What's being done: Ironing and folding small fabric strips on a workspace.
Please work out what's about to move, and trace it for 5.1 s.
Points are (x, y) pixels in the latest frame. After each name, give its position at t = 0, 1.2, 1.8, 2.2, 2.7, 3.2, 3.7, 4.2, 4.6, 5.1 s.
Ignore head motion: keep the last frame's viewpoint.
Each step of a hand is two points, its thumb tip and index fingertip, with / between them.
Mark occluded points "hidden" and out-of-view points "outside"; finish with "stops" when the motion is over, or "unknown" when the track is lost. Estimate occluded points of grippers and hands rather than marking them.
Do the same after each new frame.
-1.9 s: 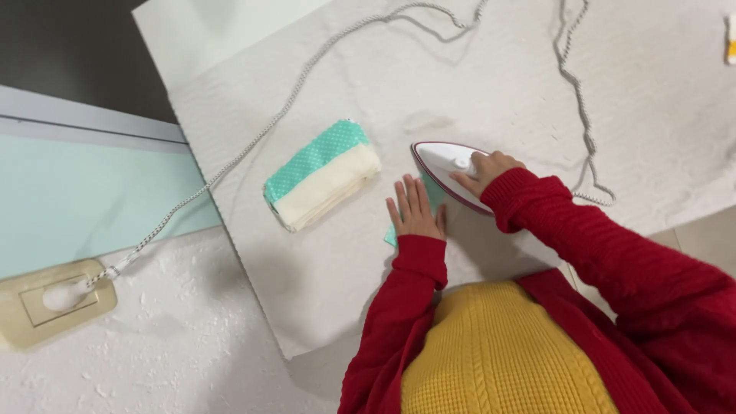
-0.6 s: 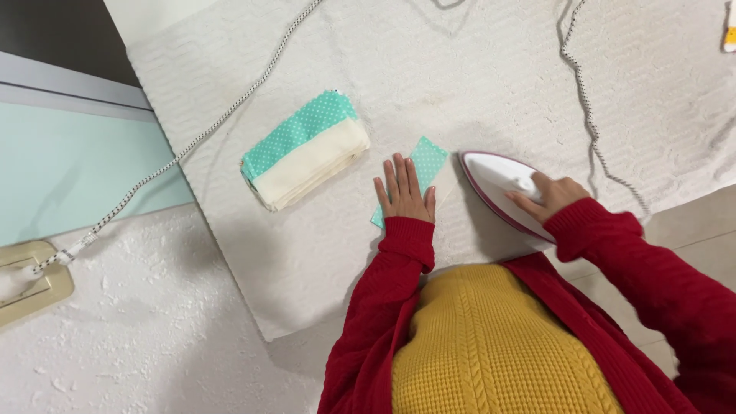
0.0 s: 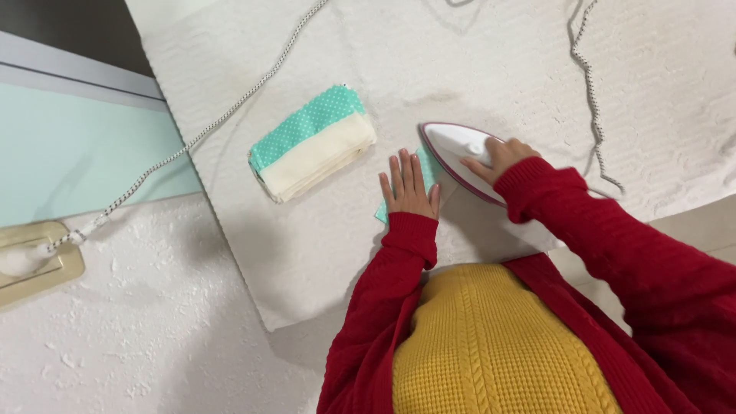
white and magenta iron: (471, 160) (529, 147) (529, 147) (529, 147) (529, 147) (529, 147) (539, 136) (491, 173) (470, 169) (449, 188)
teal and cream fabric strip: (419, 186) (404, 196) (324, 233) (314, 249) (303, 254) stops
teal and cream fabric strip: (312, 140) (312, 140) (312, 140) (312, 140) (296, 161) (363, 154) (428, 186) (416, 199) stops
left hand: (436, 184)/(409, 155) (367, 233)/(358, 230) (261, 263)/(245, 252) (237, 269)/(222, 255) (298, 191)/(293, 182) (334, 190)/(336, 188) (400, 221)/(400, 222) (389, 205)/(378, 207) (372, 205)/(368, 197) (366, 206)/(363, 195)
right hand: (464, 162)/(494, 161) (392, 215)/(360, 190) (311, 225)/(307, 220) (314, 177)/(311, 173) (312, 165)/(311, 162) (409, 138)/(405, 147) (545, 122)/(559, 103) (492, 167)/(511, 161) (463, 171)/(488, 163) (440, 185)/(466, 179)

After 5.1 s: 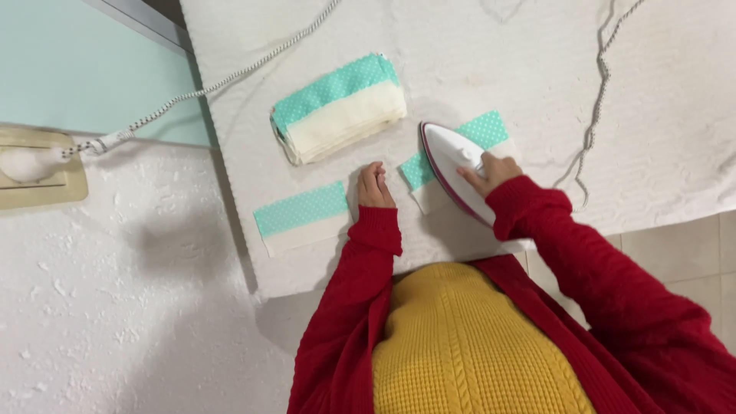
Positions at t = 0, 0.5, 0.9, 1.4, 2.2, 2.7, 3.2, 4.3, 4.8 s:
white and magenta iron: (463, 171) (442, 183) (437, 187) (442, 191) (455, 175) (464, 164) (473, 152) (490, 146) (502, 140)
left hand: (379, 173)/(379, 161) (390, 201)/(387, 179) (391, 202)/(383, 182) (390, 203)/(387, 182) (416, 208)/(409, 176) (432, 187)/(417, 154) (431, 185)/(419, 153) (439, 174)/(429, 141) (423, 174)/(400, 144)
right hand: (458, 164)/(483, 164) (436, 183)/(458, 185) (433, 195)/(458, 191) (437, 190)/(464, 189) (449, 174)/(475, 177) (460, 162)/(485, 167) (468, 149)/(493, 158) (489, 140)/(511, 150) (500, 134)/(527, 145)

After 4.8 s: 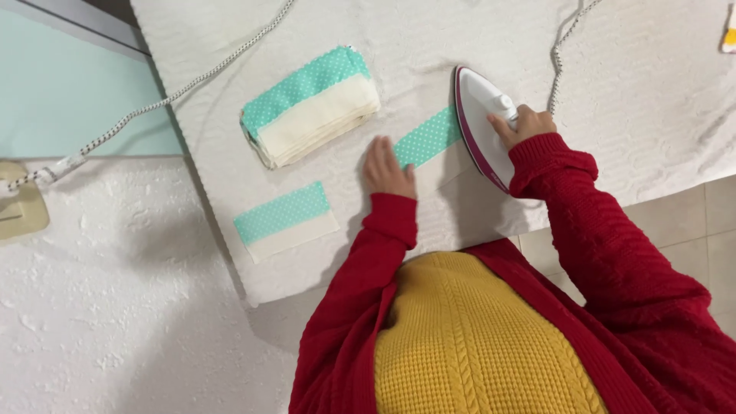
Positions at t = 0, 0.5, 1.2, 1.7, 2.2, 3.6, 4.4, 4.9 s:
white and magenta iron: (492, 124) (551, 100) (556, 106) (556, 106) (556, 106) (556, 106) (532, 110) (529, 170)
teal and cream fabric strip: (440, 144) (436, 150) (410, 146) (440, 158) (430, 176) stops
left hand: (414, 165)/(389, 137) (388, 165)/(380, 162) (377, 173)/(356, 153) (432, 212)/(437, 200) (437, 125)/(443, 115) (417, 139)/(463, 132) (413, 149)/(456, 131) (412, 152)/(455, 132)
right hand: (490, 118)/(518, 127) (551, 91)/(578, 85) (450, 121)/(446, 119) (492, 147)/(478, 139) (473, 147)/(483, 135) (482, 161)/(480, 153) (527, 111)/(553, 110) (517, 186)/(553, 189)

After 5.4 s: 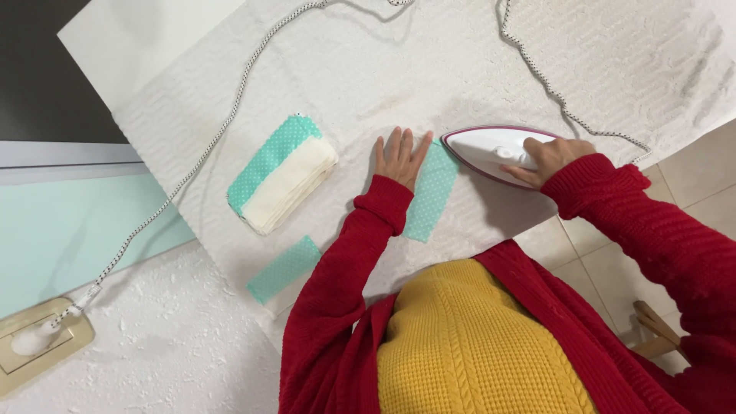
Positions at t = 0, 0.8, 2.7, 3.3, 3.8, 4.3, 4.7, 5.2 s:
white and magenta iron: (506, 155) (488, 147) (461, 103) (457, 102) (469, 132) (497, 163) (531, 165) (434, 131)
teal and cream fabric strip: (425, 190) (425, 188) (442, 175) (442, 175) (442, 175) (428, 183) stops
right hand: (502, 171)/(543, 164) (489, 159)/(529, 151) (446, 110)/(480, 99) (442, 111)/(473, 98) (466, 134)/(497, 124) (500, 168)/(535, 162) (530, 168)/(563, 162) (438, 132)/(469, 119)

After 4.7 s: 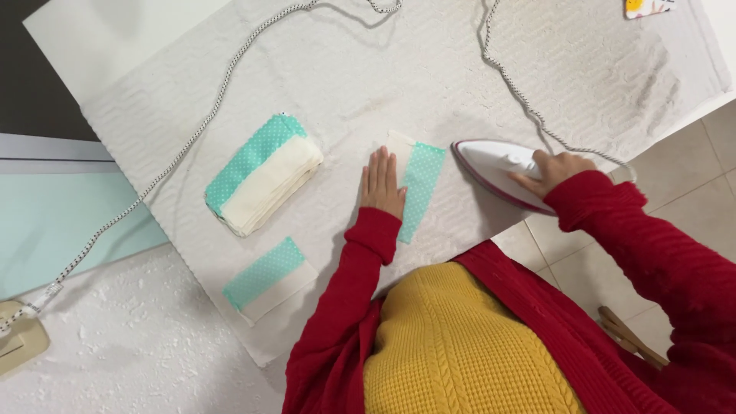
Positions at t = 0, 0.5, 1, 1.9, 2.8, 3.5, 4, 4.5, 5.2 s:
white and magenta iron: (512, 174) (421, 137) (421, 136) (503, 105) (511, 116) stops
teal and cream fabric strip: (412, 190) (412, 187) (413, 185) (395, 192) (398, 197) (399, 168) stops
left hand: (405, 187)/(392, 153) (413, 194)/(386, 163) (412, 192)/(386, 161) (404, 144)/(402, 138) (383, 202)/(384, 180) (371, 146)/(350, 127) (404, 226)/(390, 210) (395, 224)/(391, 221) (415, 214)/(411, 211)
right hand: (510, 177)/(539, 173) (423, 139)/(452, 128) (424, 136)/(453, 123) (498, 107)/(529, 84) (416, 198)/(411, 192) (404, 142)/(406, 107) (445, 208)/(430, 198) (443, 204)/(444, 197) (442, 200)/(446, 194)

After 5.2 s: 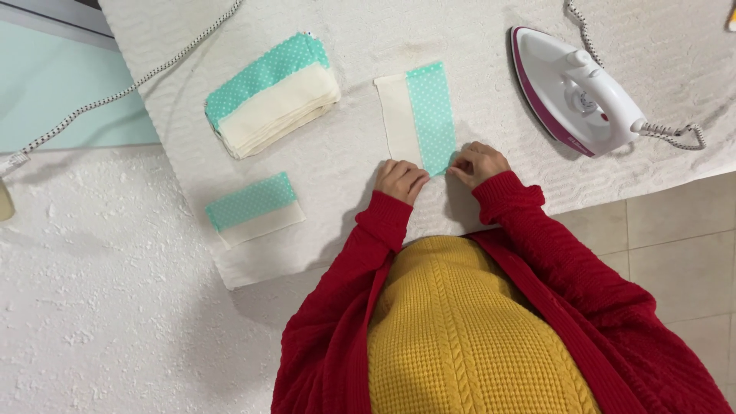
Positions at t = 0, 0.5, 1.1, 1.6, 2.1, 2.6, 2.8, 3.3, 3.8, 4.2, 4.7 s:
white and magenta iron: (573, 93) (573, 93) (566, 85) (531, 153) (525, 175) (506, 174) (499, 174) (494, 176) (494, 176) (484, 176) (460, 174)
teal and cream fabric strip: (416, 121) (418, 121) (419, 116) (417, 121) (417, 121) (420, 120) (420, 119) (422, 122) (426, 122) (427, 119) (429, 112)
left hand: (426, 178)/(422, 174) (427, 176)/(426, 171) (417, 175)/(446, 169) (415, 177)/(449, 169) (415, 175)/(445, 167) (422, 176)/(420, 157) (421, 175)/(417, 157) (415, 187)/(409, 165) (410, 176)/(404, 160) (404, 175)/(393, 161) (368, 167)/(368, 158)
right hand: (453, 170)/(459, 164) (452, 170)/(462, 166) (550, 90)/(575, 65) (527, 170)/(552, 148) (504, 195)/(534, 179) (485, 195)/(515, 180) (480, 196)/(508, 178) (474, 197)/(505, 182) (474, 196)/(504, 184) (465, 198)/(496, 183) (444, 193)/(474, 176)

